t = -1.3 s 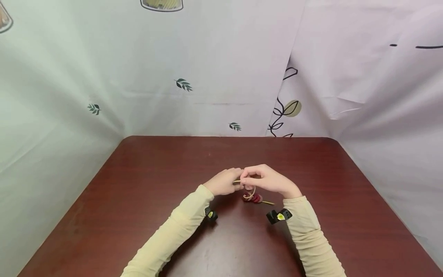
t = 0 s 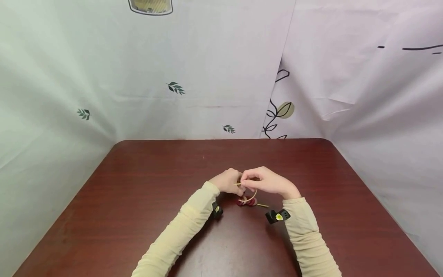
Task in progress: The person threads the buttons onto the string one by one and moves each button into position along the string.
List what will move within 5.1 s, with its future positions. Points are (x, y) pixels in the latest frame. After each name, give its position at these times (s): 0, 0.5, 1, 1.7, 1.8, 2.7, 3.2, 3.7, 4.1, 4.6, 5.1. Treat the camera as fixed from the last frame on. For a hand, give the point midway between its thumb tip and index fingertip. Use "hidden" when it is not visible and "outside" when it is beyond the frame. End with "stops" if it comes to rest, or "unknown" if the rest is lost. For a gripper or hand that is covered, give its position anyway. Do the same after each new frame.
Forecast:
yellow string with threaded buttons: (251, 199) (253, 199) (248, 198) (247, 198) (248, 198) (248, 199) (248, 199) (248, 200) (247, 198) (242, 194) (234, 187)
pale pink button: hidden (234, 181) (235, 180) (233, 177) (233, 177) (236, 177) (238, 177) (238, 178) (240, 176) (240, 180) (239, 192)
left hand: (239, 191) (236, 188) (237, 186) (230, 180) (230, 180) (231, 180) (234, 182) (235, 182) (231, 177) (226, 171) (216, 166)
right hand: (241, 188) (242, 187) (238, 183) (240, 182) (240, 183) (237, 183) (238, 181) (237, 181) (239, 177) (239, 181) (239, 193)

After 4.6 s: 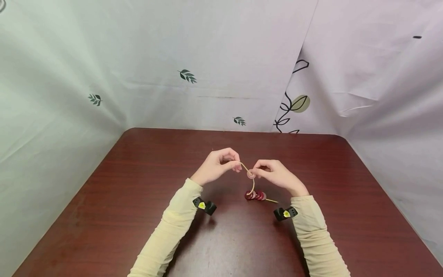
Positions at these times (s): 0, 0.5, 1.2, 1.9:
yellow string with threaded buttons: (253, 189) (245, 181) (240, 185) (236, 193)
pale pink button: (251, 174) (249, 186) (248, 192) (246, 193)
left hand: (237, 165) (227, 159) (214, 165) (194, 182)
right hand: (249, 175) (248, 187) (250, 195) (255, 191)

